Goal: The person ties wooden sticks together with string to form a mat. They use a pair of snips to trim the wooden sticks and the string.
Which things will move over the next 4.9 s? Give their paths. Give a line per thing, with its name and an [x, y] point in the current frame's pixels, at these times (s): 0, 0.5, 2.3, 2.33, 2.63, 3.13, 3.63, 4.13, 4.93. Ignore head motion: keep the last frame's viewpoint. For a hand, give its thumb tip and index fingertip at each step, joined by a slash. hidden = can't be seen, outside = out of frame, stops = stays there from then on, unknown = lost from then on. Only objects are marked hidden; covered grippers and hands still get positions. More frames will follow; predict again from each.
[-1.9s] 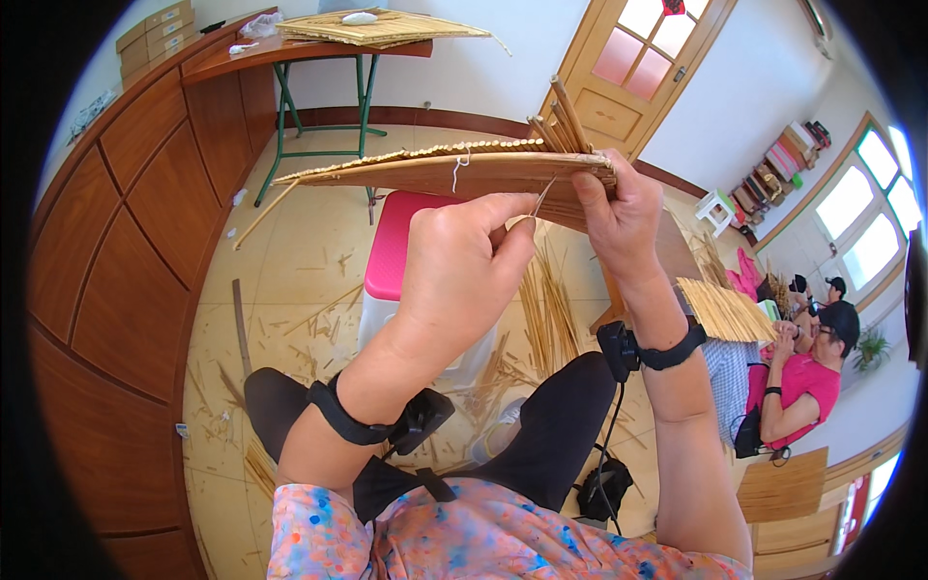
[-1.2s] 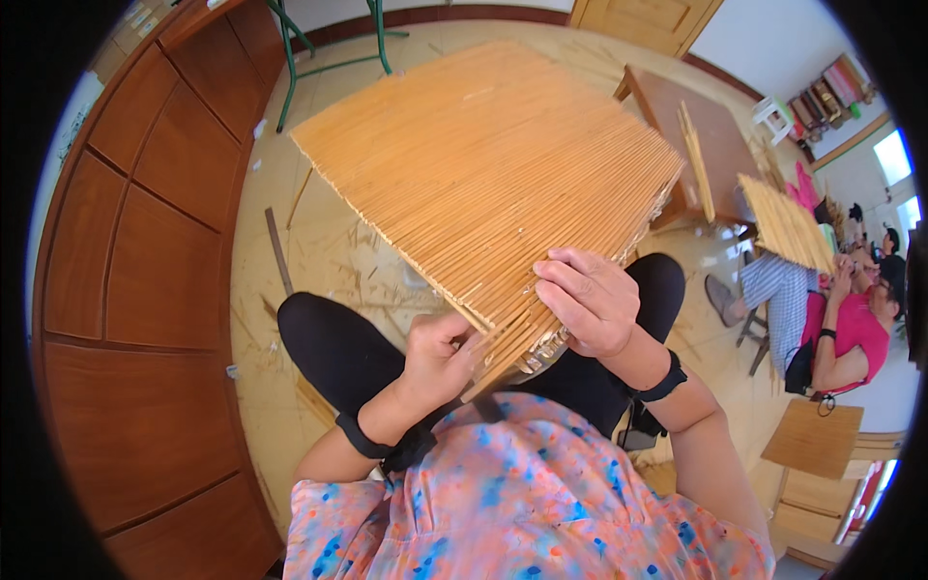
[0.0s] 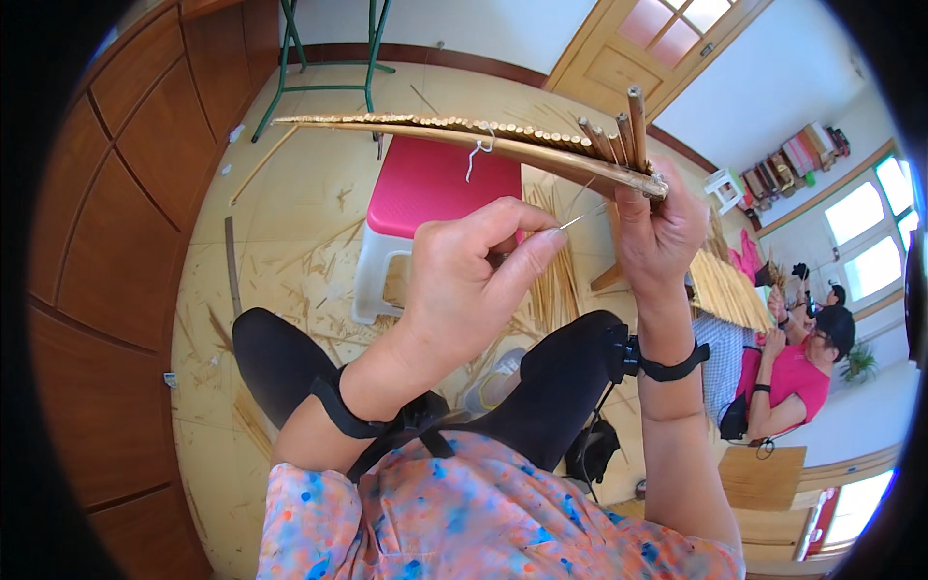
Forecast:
woven stick mat: [486, 145] [511, 116] [525, 109] [525, 109] [523, 109] [522, 111] [517, 116] [509, 114] [452, 249]
metal sewing needle: [568, 223] [588, 194] [612, 163] [611, 163] [609, 164] [612, 169] [610, 171] [603, 165] hidden
white string: [583, 191] [609, 164] [624, 149] [624, 149] [623, 148] [623, 153] [618, 157] hidden hidden
left hand: [547, 239]/[544, 238] [567, 211]/[567, 203] [587, 193]/[597, 162] [586, 193]/[596, 163] [585, 194]/[594, 166] [584, 201]/[594, 174] [587, 201]/[595, 176] [581, 197]/[586, 175] [428, 391]/[438, 383]
right hand: [604, 185]/[621, 155] [641, 143]/[647, 129] [650, 138]/[655, 132] [650, 137]/[656, 132] [650, 138]/[654, 130] [650, 140]/[655, 132] [642, 148]/[651, 132] [634, 147]/[648, 132] [487, 370]/[487, 353]

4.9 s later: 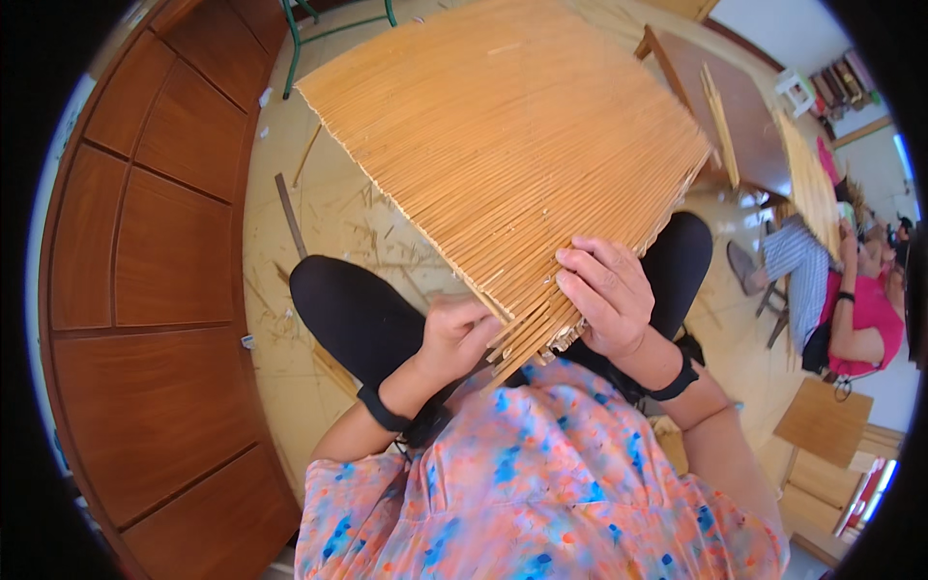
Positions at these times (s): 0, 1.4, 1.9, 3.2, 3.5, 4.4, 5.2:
left hand: [503, 317]/[513, 307] [505, 324]/[505, 305] [505, 318]/[504, 300] [504, 309]/[504, 289] stops
right hand: [567, 290]/[565, 271] [539, 314]/[535, 279] [538, 315]/[533, 278] [547, 307]/[539, 279] [548, 308]/[541, 279] [544, 307]/[535, 278] [542, 305]/[533, 275]

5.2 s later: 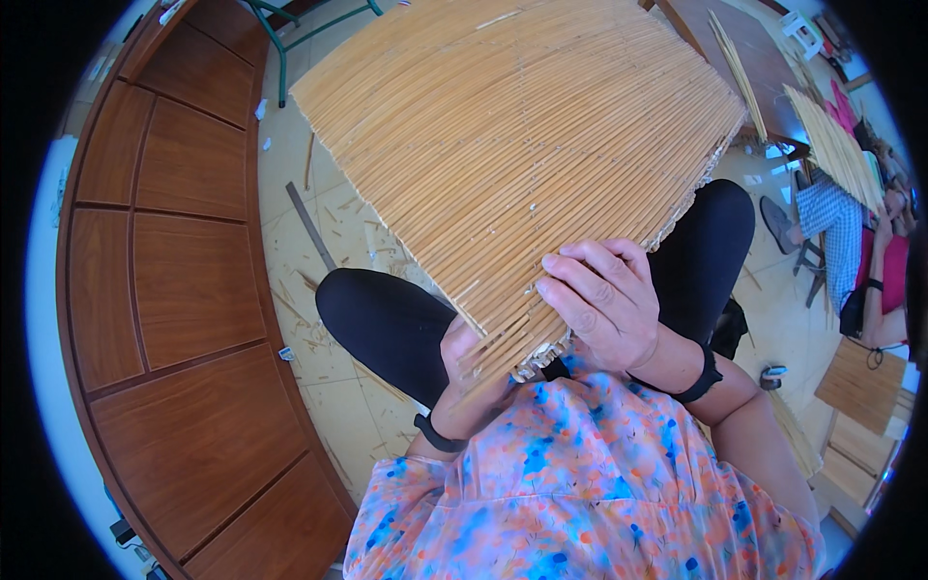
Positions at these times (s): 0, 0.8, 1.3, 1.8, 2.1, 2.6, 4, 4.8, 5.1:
left hand: [523, 328]/[520, 290] [495, 319]/[489, 282] [498, 302]/[495, 273] [496, 306]/[499, 274] [497, 305]/[501, 276] [500, 301]/[502, 273] [526, 322]/[533, 299] [520, 308]/[521, 273] [497, 304]/[526, 277]

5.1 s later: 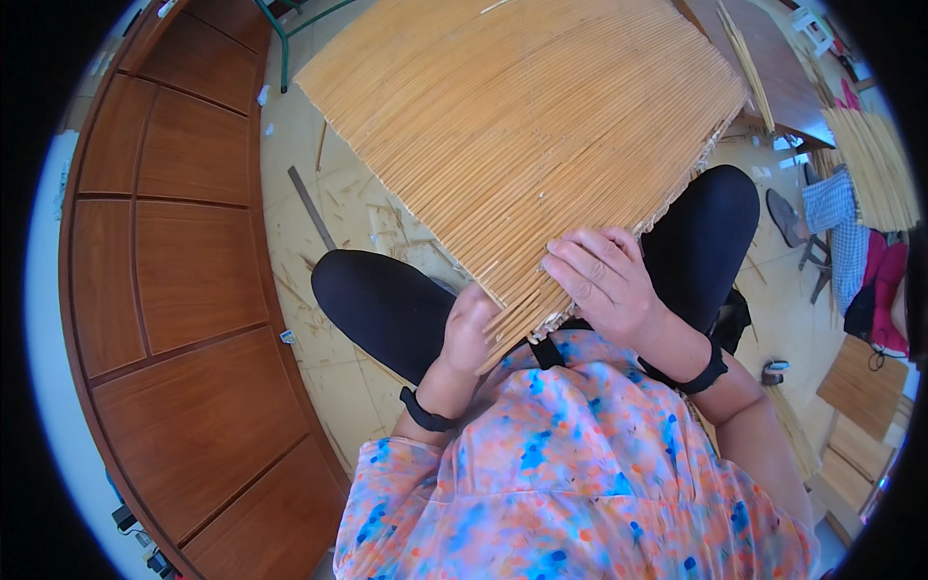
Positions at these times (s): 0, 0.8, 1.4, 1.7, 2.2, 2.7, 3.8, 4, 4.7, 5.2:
woven stick mat: [522, 128] [530, 136] [534, 130] [537, 130] [538, 125] [552, 124] [569, 124] [573, 119] [567, 125] [577, 125]
white string: hidden hidden hidden hidden hidden hidden hidden hidden [733, 228] [677, 220]
left hand: [493, 286]/[523, 259] [551, 277]/[559, 247] [553, 272]/[558, 242] [555, 274]/[557, 242] [553, 267]/[552, 236] [448, 288]/[439, 263] [639, 206]/[637, 220] [673, 203]/[669, 215] [782, 65]/[765, 76] [664, 119]/[662, 128]
right hand: [573, 292]/[554, 259] [615, 272]/[616, 289] [579, 246]/[569, 250] [578, 248]/[569, 247] [579, 240]/[572, 234] [623, 242]/[609, 237] [623, 252]/[611, 241] [628, 256]/[615, 243] [622, 259]/[609, 249] [626, 292]/[605, 290]

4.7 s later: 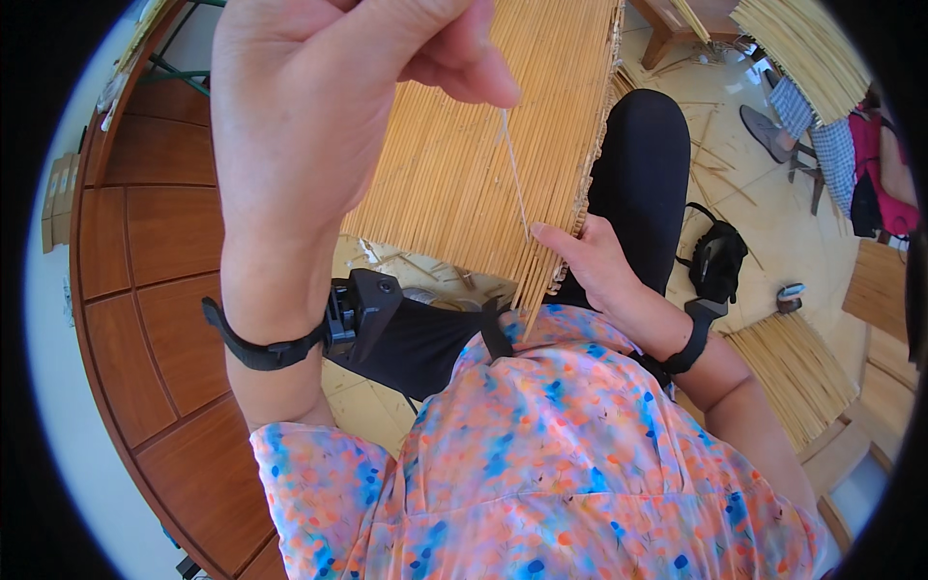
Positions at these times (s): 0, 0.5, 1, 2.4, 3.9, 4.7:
metal sewing needle: hidden hidden [422, 71] hidden [521, 241] [522, 243]
white string: [515, 171] [506, 181] [491, 176] [576, 265] [511, 207] [517, 209]
left hand: outside [439, 88]/[453, 96] [420, 105]/[432, 108] [783, 316]/[781, 331] [480, 251]/[506, 236] [470, 255]/[506, 237]
right hand: [537, 229]/[529, 221] [548, 261]/[533, 264] [531, 265]/[518, 261] [535, 244]/[525, 237] [533, 264]/[518, 257] [533, 262]/[517, 254]

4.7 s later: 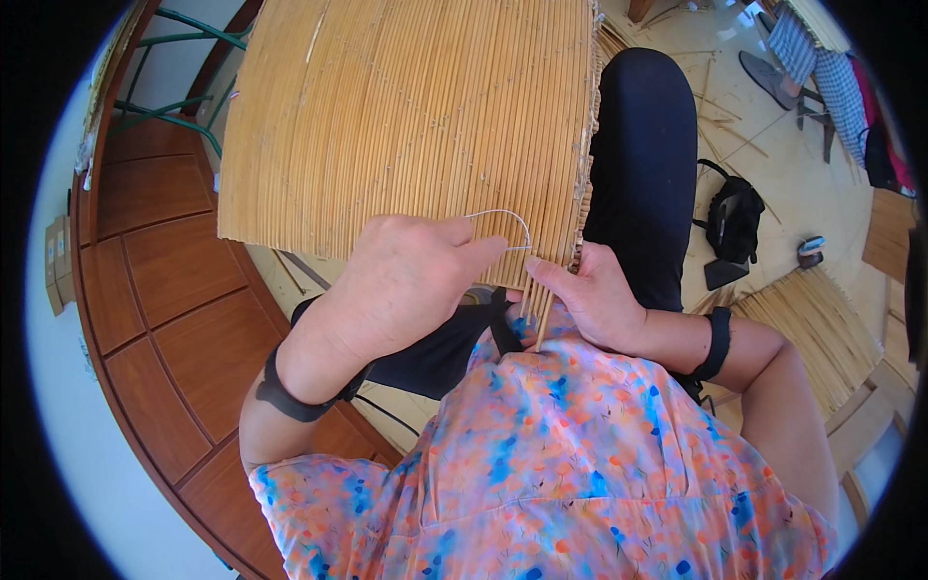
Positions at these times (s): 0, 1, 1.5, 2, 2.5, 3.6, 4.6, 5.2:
left hand: [460, 269]/[496, 244] [470, 273]/[498, 251] [472, 275]/[496, 252] [473, 275]/[496, 253] [501, 286]/[496, 273] [504, 283]/[493, 272] [522, 281]/[518, 274] [512, 256]/[504, 244]
right hand: [531, 262]/[514, 253] [532, 261]/[515, 255] [533, 263]/[515, 258] [533, 262]/[515, 258] [534, 261]/[517, 255] [537, 267]/[529, 265] [535, 266]/[534, 271] [536, 262]/[531, 260]

